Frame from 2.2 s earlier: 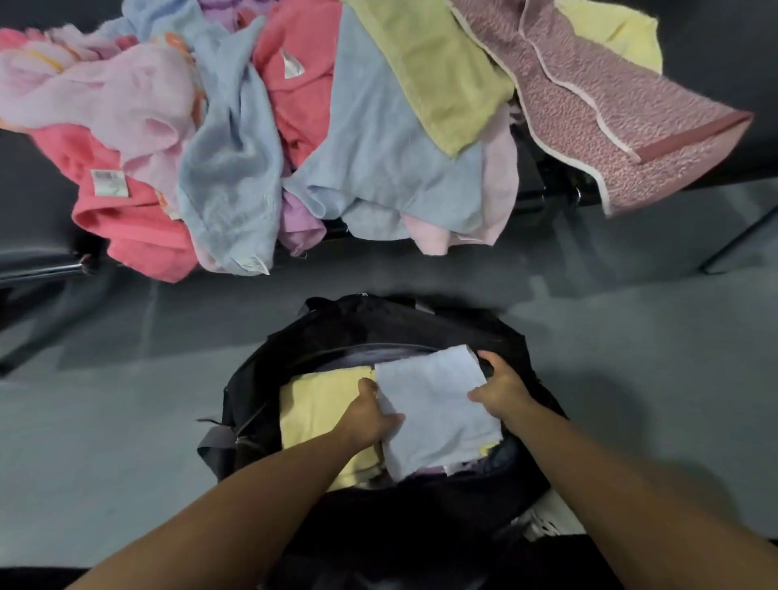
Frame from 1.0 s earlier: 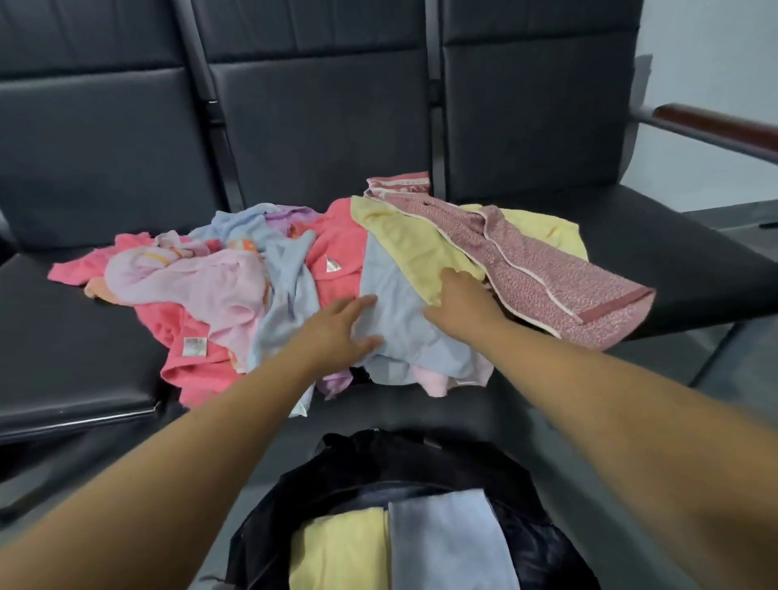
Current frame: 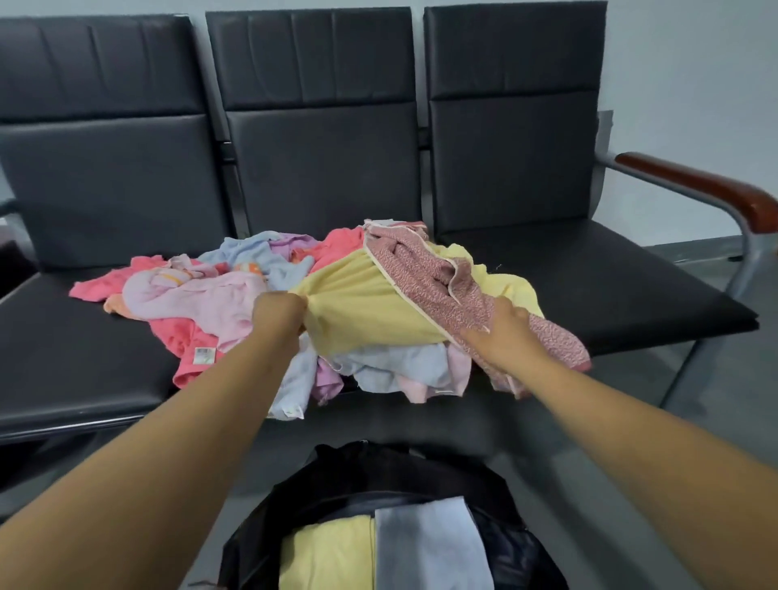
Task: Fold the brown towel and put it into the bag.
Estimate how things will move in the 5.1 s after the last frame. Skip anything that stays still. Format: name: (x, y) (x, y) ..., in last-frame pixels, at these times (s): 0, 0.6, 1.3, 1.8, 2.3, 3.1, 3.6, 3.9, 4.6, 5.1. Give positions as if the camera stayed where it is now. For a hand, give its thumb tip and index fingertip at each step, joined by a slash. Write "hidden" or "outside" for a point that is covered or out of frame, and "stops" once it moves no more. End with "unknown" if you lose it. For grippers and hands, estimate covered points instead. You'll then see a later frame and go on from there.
reddish-brown leaf-patterned towel: (456, 302) (433, 311) (298, 263) (228, 424) (267, 405) (352, 409) (351, 413) (331, 428) (355, 398) (347, 320)
left hand: (299, 306)/(298, 304) (384, 327)/(379, 326) (179, 92)/(200, 94) (68, 151)/(197, 165) (205, 152)/(247, 168) (205, 328)/(138, 329) (251, 254)/(281, 238) (294, 248)/(290, 264) (263, 245)/(263, 254) (220, 65)/(221, 65)
right hand: (461, 329)/(491, 302) (447, 326)/(456, 331) (395, 184)/(392, 181) (120, 62)/(111, 85) (238, 157)/(228, 203) (459, 173)/(460, 204) (412, 202)/(396, 196) (275, 265)/(310, 273) (396, 207)/(396, 207) (415, 49)/(419, 37)

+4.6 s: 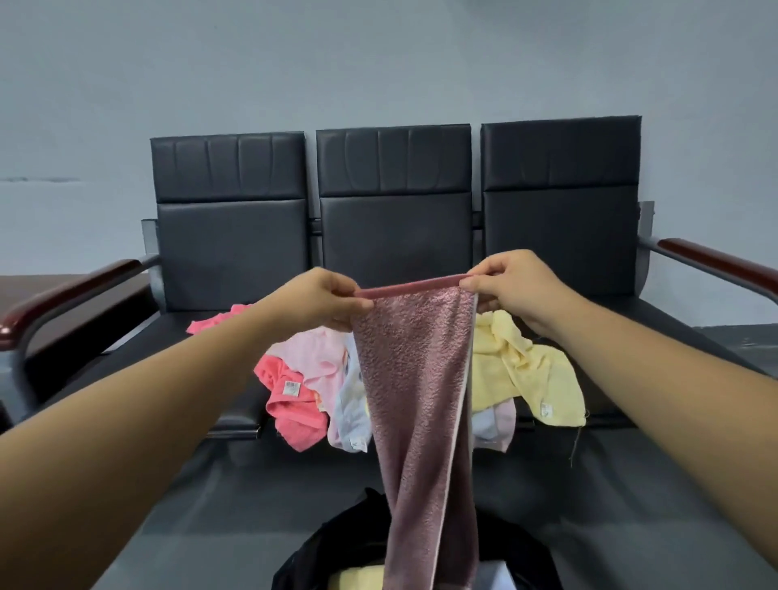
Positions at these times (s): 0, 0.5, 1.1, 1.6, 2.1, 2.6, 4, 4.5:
reddish-brown leaf-patterned towel: (423, 426) (424, 363) (435, 374) (414, 434) (405, 433) (410, 429) (399, 431) (458, 436)
left hand: (370, 307)/(367, 313) (366, 205)/(367, 204) (395, 357)/(392, 356) (402, 347)/(410, 332) (372, 362)/(380, 359) (373, 356)/(387, 358) (375, 363)/(383, 353) (391, 377)/(394, 383)
right hand: (461, 287)/(461, 287) (482, 198)/(485, 191) (466, 211)/(464, 206) (466, 311)/(445, 343) (426, 368)/(419, 376) (447, 350)/(430, 352) (444, 384)/(433, 382) (461, 354)/(445, 356)

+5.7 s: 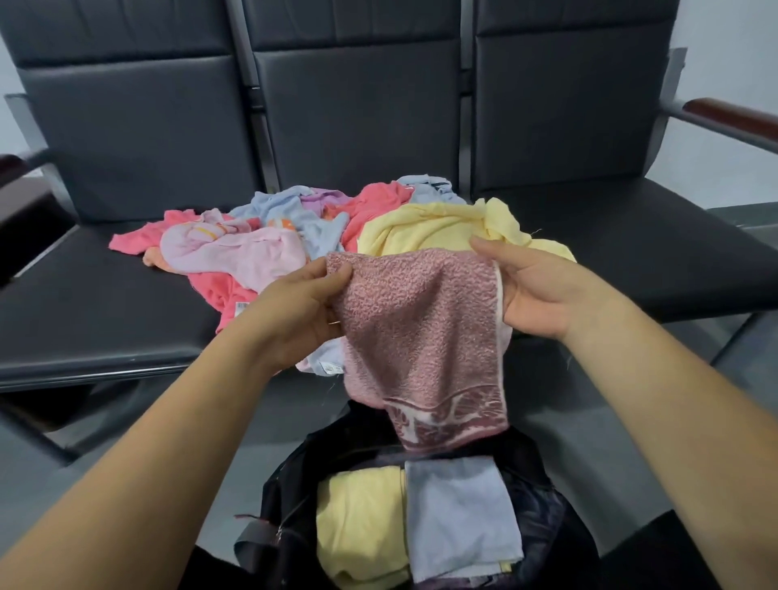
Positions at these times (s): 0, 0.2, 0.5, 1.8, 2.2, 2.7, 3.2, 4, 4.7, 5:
reddish-brown leaf-patterned towel: (428, 343) (424, 342) (427, 331) (437, 365) (404, 325) (415, 322) (409, 318) (417, 337) (393, 505) (369, 514)
left hand: (352, 270)/(369, 268) (352, 265)/(365, 266) (353, 264)/(360, 268) (375, 277)/(396, 291) (361, 267)/(385, 275) (352, 301)/(354, 275) (363, 305)/(355, 264) (355, 272)/(349, 282) (372, 443)/(357, 439) (340, 489)/(316, 476)
right hand: (468, 247)/(446, 251) (462, 258)/(440, 252) (467, 245)/(460, 239) (457, 265)/(469, 227) (461, 235)/(446, 231) (444, 269)/(445, 236) (441, 294)/(441, 257) (455, 276)/(452, 281) (428, 476)/(437, 480) (381, 475)/(402, 473)

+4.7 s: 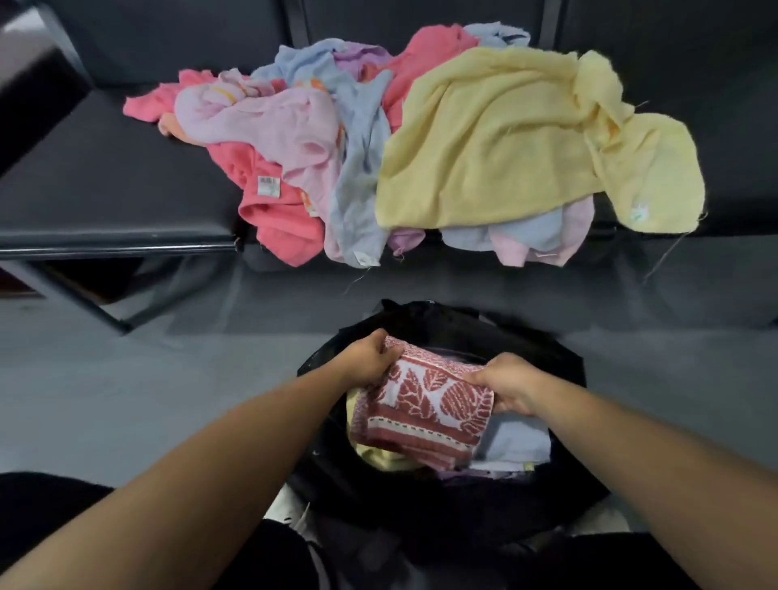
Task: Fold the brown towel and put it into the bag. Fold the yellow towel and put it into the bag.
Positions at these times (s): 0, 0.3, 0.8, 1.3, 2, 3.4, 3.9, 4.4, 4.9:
reddish-brown leaf-patterned towel: (423, 404) (396, 405) (389, 413) (382, 418) stops
pale yellow towel: (523, 140) (523, 140) (523, 140) (523, 140) (521, 156) (461, 301) (480, 294) (490, 317) (465, 352)
left hand: (405, 343)/(389, 338) (369, 382)/(346, 368) (354, 418)/(358, 395) (386, 275)/(389, 284) (396, 198)/(390, 200) (344, 123)/(336, 144) (318, 192)/(309, 199) (395, 178)/(413, 178) (441, 174)/(425, 202)
right hand: (460, 380)/(469, 385) (411, 374)/(432, 375) (419, 416)/(418, 416) (444, 283)/(451, 289) (517, 200)/(515, 200) (555, 221)/(600, 208) (630, 92)/(645, 109) (570, 115)/(565, 115) (434, 194)/(444, 190)

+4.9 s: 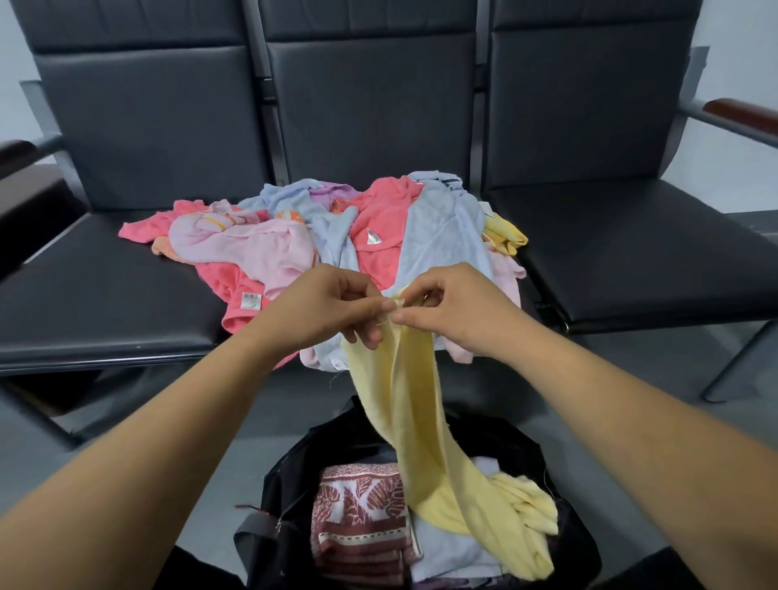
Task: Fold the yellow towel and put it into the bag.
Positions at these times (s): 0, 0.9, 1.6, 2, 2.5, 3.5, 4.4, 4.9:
pale yellow towel: (432, 444) (441, 404) (414, 246) (370, 314) (398, 359) (396, 338) (411, 361) (399, 360)
left hand: (394, 302)/(383, 321) (361, 284)/(347, 303) outside/(282, 10) outside/(261, 6) (332, 182)/(339, 163) (356, 230)/(388, 232) (370, 275)/(369, 284) (372, 304)/(380, 293)
right hand: (389, 315)/(397, 312) (470, 263)/(478, 272) (527, 14)/(505, 4) (491, 49)/(469, 22) (414, 158)/(399, 148) (415, 298)/(405, 291) (448, 274)/(433, 274) (447, 279)/(435, 285)

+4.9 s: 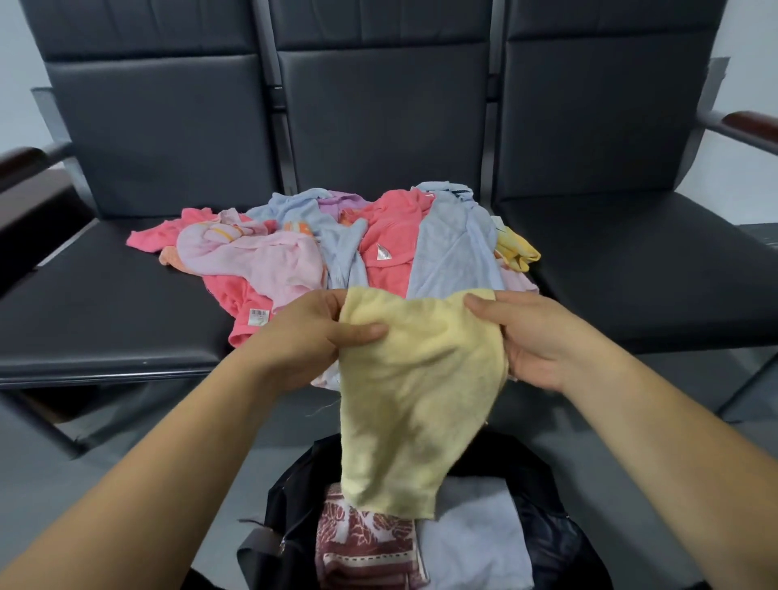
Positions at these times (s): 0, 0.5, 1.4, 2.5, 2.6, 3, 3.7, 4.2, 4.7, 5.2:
pale yellow towel: (411, 389) (417, 387) (430, 383) (423, 360) (422, 356) (420, 318) (415, 395) (432, 358) (402, 335) (413, 362)
left hand: (385, 333)/(393, 320) (383, 299)/(398, 309) (362, 289)/(374, 305) (360, 274)/(355, 291) (356, 268)/(349, 294) (368, 269)/(366, 231) (403, 308)/(383, 288) (404, 300)/(414, 285) (382, 296)/(378, 248) (359, 295)/(371, 285)
right hand: (462, 305)/(448, 310) (453, 298)/(443, 297) (466, 304)/(457, 307) (485, 268)/(487, 265) (485, 262)/(487, 260) (496, 247)/(500, 244) (442, 360)/(430, 331) (480, 269)/(465, 260) (456, 295)/(435, 289) (454, 306)/(436, 298)

